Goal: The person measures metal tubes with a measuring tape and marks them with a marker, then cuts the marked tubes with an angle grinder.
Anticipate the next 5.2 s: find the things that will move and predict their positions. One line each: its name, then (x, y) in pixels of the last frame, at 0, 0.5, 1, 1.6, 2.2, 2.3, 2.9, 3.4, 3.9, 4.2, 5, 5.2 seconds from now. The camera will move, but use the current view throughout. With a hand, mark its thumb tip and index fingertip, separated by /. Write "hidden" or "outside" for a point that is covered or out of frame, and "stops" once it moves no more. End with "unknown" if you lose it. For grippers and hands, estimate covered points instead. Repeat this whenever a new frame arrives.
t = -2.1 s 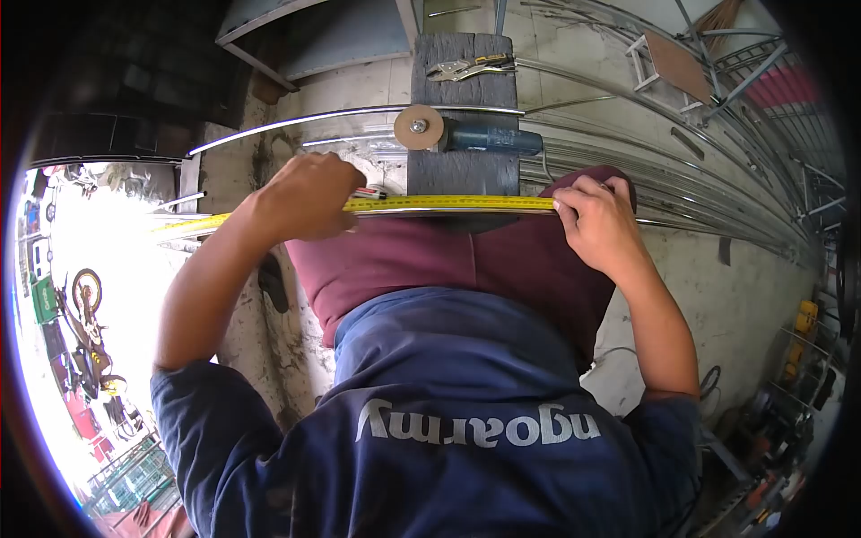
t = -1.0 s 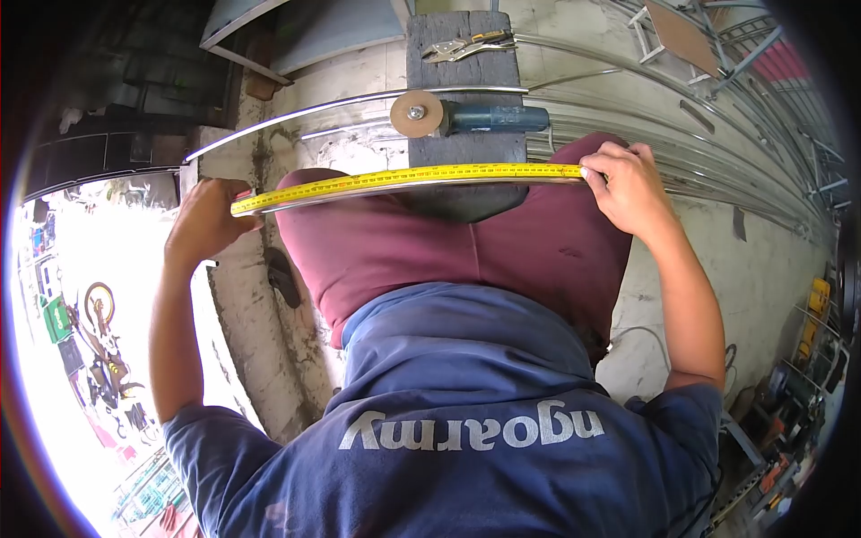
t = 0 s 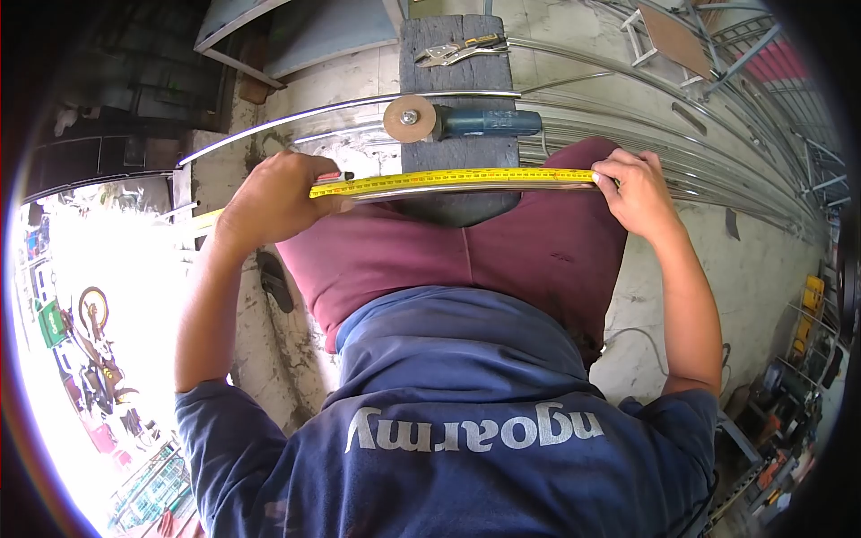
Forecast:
yellow tape measure: (437, 176) (424, 178) (425, 180) (398, 187) (398, 181) (400, 181) (419, 187) (371, 190) (389, 187) (388, 190) (328, 198) (332, 196)
white marker pen: (334, 176) (303, 172) (325, 174) (222, 206) (274, 188) (275, 188) (269, 195) (418, 341) (582, 489) (523, 390) (415, 218) (378, 240)
long steel tube: (444, 188) (432, 191) (434, 192) (413, 195) (407, 190) (410, 190) (428, 194) (389, 197) (407, 195) (405, 197) (334, 207) (330, 209)
left hand: (343, 205)/(336, 182) (306, 194)/(302, 176) (321, 205)/(321, 173) (231, 228)/(222, 208) (285, 211)/(273, 193) (288, 209)/(276, 193) (278, 203)/(281, 186) (289, 212)/(272, 200) (308, 208)/(297, 198) (312, 211)/(301, 201) stops
right hand: (603, 176)/(599, 172) (601, 176)/(598, 172) (602, 179)/(598, 174) (603, 178)/(600, 172) (641, 179)/(640, 172) (634, 179)/(634, 162) (283, 197)/(288, 183) (464, 309)/(453, 272) (610, 482)/(574, 421) outside (380, 230)/(385, 212) (342, 248)/(346, 238)

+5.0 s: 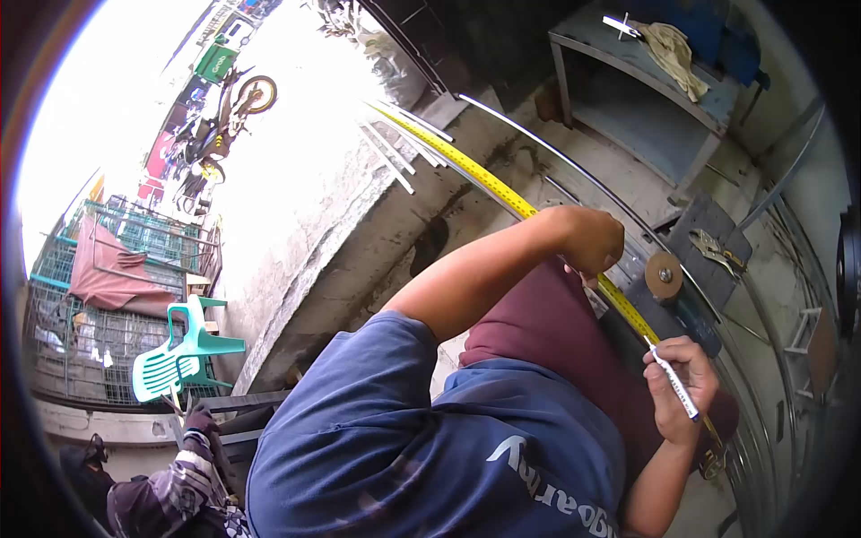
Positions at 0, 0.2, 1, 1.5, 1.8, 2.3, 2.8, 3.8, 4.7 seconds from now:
white marker pen: (674, 381) (627, 359) (637, 342) (634, 344) (629, 339) (628, 347) (627, 354) (616, 351) (659, 396)
long steel tube: (601, 296) (594, 292) (609, 295) (612, 297) (609, 296) (608, 296) (611, 300) (610, 303) (622, 313)
right hand: (653, 367)/(660, 357) (599, 337)/(612, 336) (616, 321)/(629, 320) stops

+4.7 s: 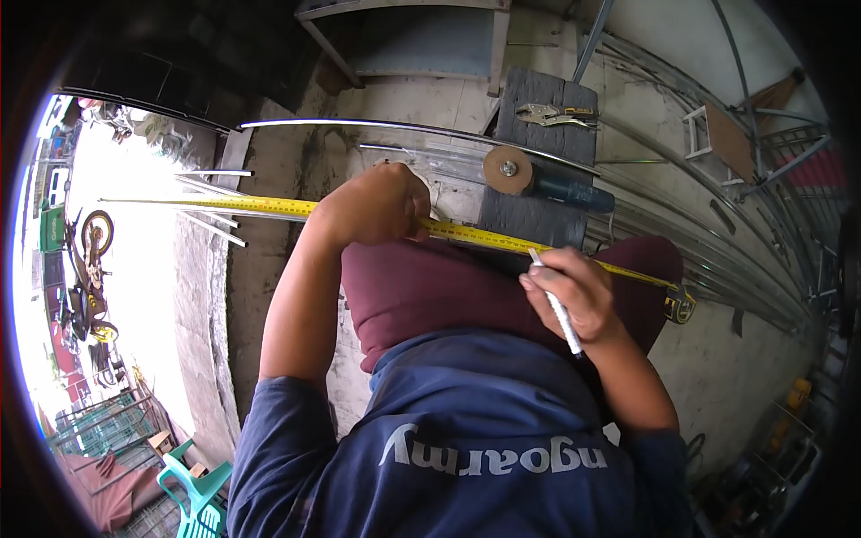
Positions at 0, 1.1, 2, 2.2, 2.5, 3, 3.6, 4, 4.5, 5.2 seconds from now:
yellow tape measure: (457, 233) (333, 142) (332, 174) (345, 154) (543, 242) (596, 278) (593, 302) (583, 316) (582, 357) (637, 206)
white marker pen: (557, 304) (627, 281) (612, 270) (618, 262) (615, 260) (646, 283) (639, 271) (613, 280) (631, 332) outside
translucent marker cap: hidden hidden hidden hidden hidden outside (486, 213) (527, 262) (569, 311) hidden
long steel tube: (464, 245) (479, 301) stops
left hand: (415, 235)/(418, 219) (467, 224)/(448, 181) (485, 240)/(454, 223) (431, 231)/(436, 209) outside outside (480, 224)/(500, 203) (520, 266)/(540, 248) (558, 322)/(575, 310) (483, 1)/(481, 6)
right hand: (523, 277)/(537, 273) (593, 272)/(629, 244) (564, 280)/(605, 243) (569, 273)/(615, 234) (567, 266)/(612, 232) (632, 265)/(616, 247) (642, 277)/(618, 254) (606, 284)/(589, 267) (600, 329)/(590, 328) (643, 189)/(645, 183)

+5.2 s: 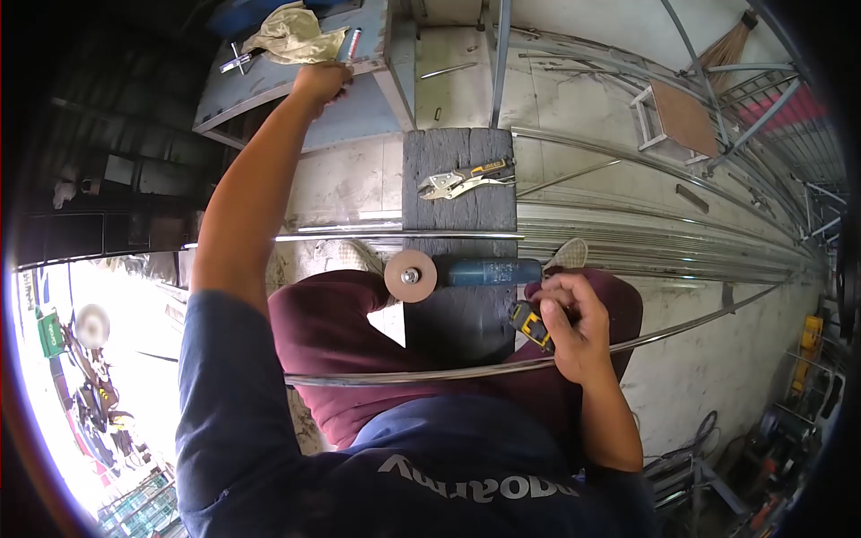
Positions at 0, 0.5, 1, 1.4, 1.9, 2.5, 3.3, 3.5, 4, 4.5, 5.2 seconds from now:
yellow tape measure: (534, 324) (560, 309) (544, 351) (541, 384) (557, 392) (534, 273) (457, 145) (460, 137) (476, 134) stops
long steel tube: (451, 374) (451, 374) (420, 394) (413, 409) (421, 422) (425, 419) (404, 366) (402, 366) (403, 365) (429, 358) (475, 221)
locking pliers: (464, 180) (464, 180) (464, 180) (464, 180) (464, 180) (464, 180) (446, 185) (444, 169) (445, 155) (460, 168) (460, 168)
left hand: (349, 73)/(350, 80) (344, 110)/(329, 85) (262, 390)/(228, 365) (276, 418)/(244, 401) (282, 423)/(250, 407) (277, 414)/(246, 400) (244, 364)/(223, 343) (245, 358)/(233, 333) (244, 365)/(230, 335) (209, 363)/(195, 360) (284, 254)/(259, 247)
right hand: (540, 302)/(547, 288) (573, 287)/(575, 274) (555, 339)/(557, 328) (552, 381)/(554, 366) (570, 391)/(574, 374) (535, 252)/(527, 256) (466, 200)/(438, 152) (451, 187)/(440, 146) (452, 158)/(460, 125) (582, 411)/(580, 417) (681, 235)/(670, 244)

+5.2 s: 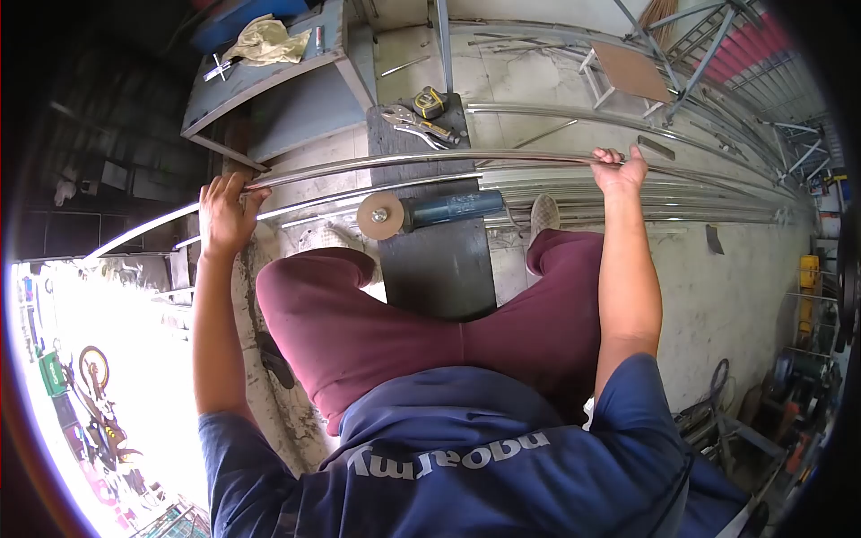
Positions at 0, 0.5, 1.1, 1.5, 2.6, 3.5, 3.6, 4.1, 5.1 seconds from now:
long steel tube: (430, 156) (441, 158) (454, 157) (473, 167) (395, 172) (409, 182) (412, 182) (424, 174) (419, 180)
shorter steel tube: (323, 200) (323, 200) (331, 196) (325, 200) (306, 206) (329, 205) (333, 205) (339, 213) (338, 216)
left hand: (265, 191)/(244, 188) (282, 194)/(265, 194) (267, 191)/(270, 178) (254, 193)/(251, 190) (285, 193)/(262, 196) (308, 204)/(286, 203) stops
right hand: (631, 147)/(621, 155) (614, 136)/(612, 151) (643, 146)/(637, 160) (664, 159)/(652, 168) (659, 148)/(646, 156) (661, 152)/(641, 162) (659, 149)/(641, 163) (659, 143)/(644, 160) (644, 145)/(630, 163)

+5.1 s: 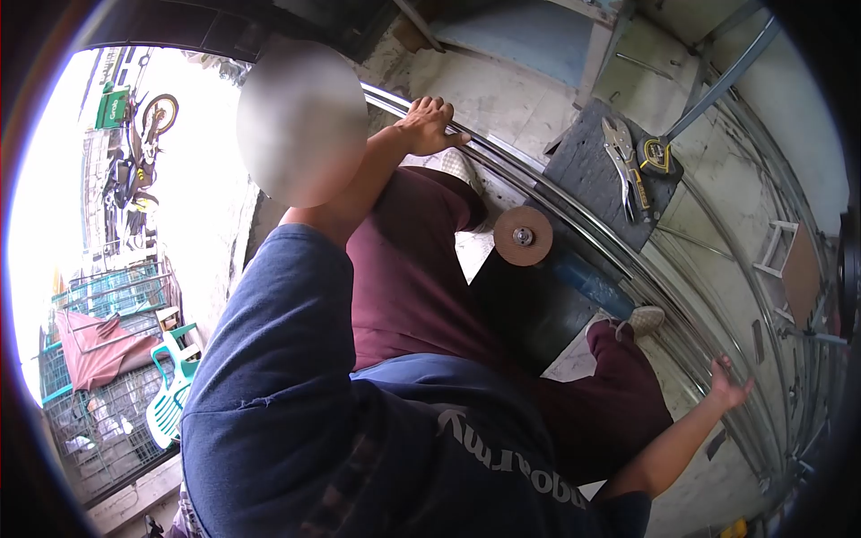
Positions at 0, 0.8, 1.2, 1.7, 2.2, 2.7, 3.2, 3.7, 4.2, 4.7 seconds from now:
long steel tube: (585, 215) (580, 205) (590, 218) (609, 232) (610, 233) (611, 228) (615, 229) (614, 231) (620, 234) (611, 236)
shorter steel tube: (482, 161) (478, 149) (506, 169) (548, 199) (490, 160) (494, 160) (495, 161) (504, 164) (516, 167) (515, 171)
left hand: (467, 141)/(445, 118) (437, 128)/(446, 114) (430, 120)/(441, 116) (431, 115)/(449, 108) (421, 115)/(440, 108) (422, 117)/(440, 110) (427, 121)/(445, 105) (462, 132)/(471, 130) (487, 149)/(507, 131) (498, 164)/(498, 152)
right hand: (752, 371)/(731, 364) (750, 357)/(725, 360) (742, 348)/(726, 347) (719, 336)/(716, 329) (718, 328)/(714, 329) (725, 327)/(719, 321) (740, 346)/(722, 343) (727, 334)/(720, 331) (720, 329)/(719, 324) (714, 330)/(712, 327)

